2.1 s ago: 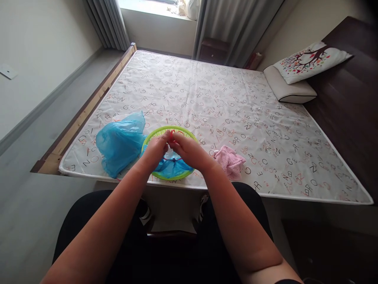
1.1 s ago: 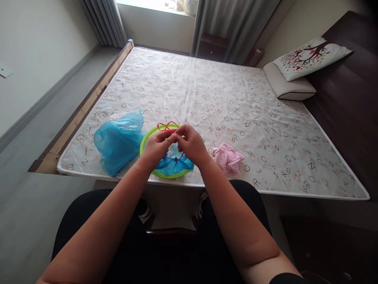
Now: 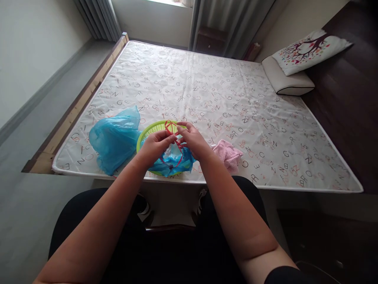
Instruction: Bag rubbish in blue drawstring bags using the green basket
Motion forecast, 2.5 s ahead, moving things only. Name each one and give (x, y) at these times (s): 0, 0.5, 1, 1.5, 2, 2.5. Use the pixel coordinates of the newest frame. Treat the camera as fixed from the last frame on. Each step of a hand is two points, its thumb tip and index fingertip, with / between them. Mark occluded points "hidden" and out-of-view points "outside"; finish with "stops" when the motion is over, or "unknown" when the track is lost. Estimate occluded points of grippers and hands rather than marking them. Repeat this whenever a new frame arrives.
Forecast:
filled blue drawstring bag: (172, 160) (171, 158) (168, 161) (169, 162) (170, 154) (171, 149)
left hand: (179, 136)/(175, 142) (172, 130)/(166, 133) (172, 129)/(167, 133) (174, 134)/(171, 137) (165, 131)/(163, 132) (144, 127)/(142, 131)
right hand: (174, 127)/(176, 126) (182, 122)/(187, 123) (162, 145)/(167, 148) (162, 142)/(168, 137) (181, 126)/(183, 122) (210, 123)/(217, 122)

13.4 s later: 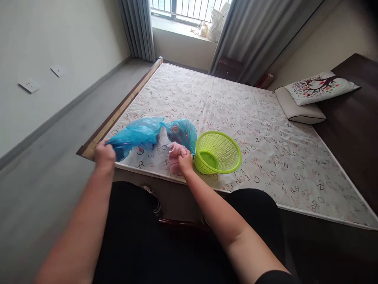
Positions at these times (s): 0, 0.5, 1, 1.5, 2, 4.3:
empty blue drawstring bag: (135, 134) (109, 164) (179, 204) (220, 172) (218, 166) (236, 140)
pink cloth: (176, 156) (168, 156) hidden hidden hidden (181, 152)
left hand: (112, 147)/(113, 140) (102, 164)/(103, 150) (181, 163)/(176, 148) (208, 173)/(207, 139) (192, 126)/(193, 124) unknown
right hand: (178, 155)/(184, 148) (169, 161)/(169, 154) (222, 174)/(214, 168) (258, 157)/(244, 150) (255, 150)/(251, 144) (271, 145)/(263, 150)

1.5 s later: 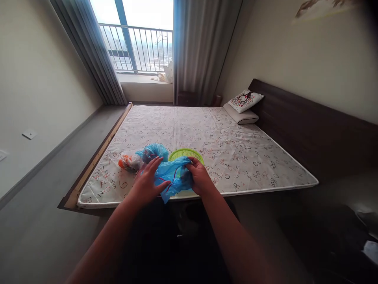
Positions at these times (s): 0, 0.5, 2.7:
empty blue drawstring bag: (173, 177) (177, 174) (189, 153)
left hand: (167, 180)/(163, 159) (151, 154)/(153, 152) unknown
right hand: (183, 161)/(186, 159) (199, 156)/(196, 153) (209, 150)/(207, 154)

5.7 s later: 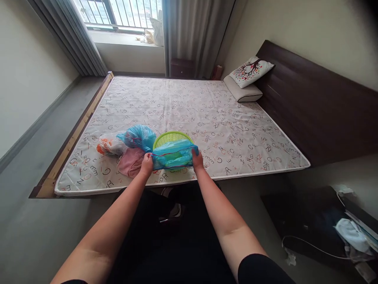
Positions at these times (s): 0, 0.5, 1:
green plastic basket: (173, 151) (172, 173) (177, 167)
empty blue drawstring bag: (173, 155) (171, 177) (173, 171)
left hand: (152, 155)/(152, 156) (147, 173)/(149, 176) (152, 165)/(150, 165)
right hand: (194, 150)/(193, 151) (193, 169)/(193, 171) (194, 169)/(197, 163)

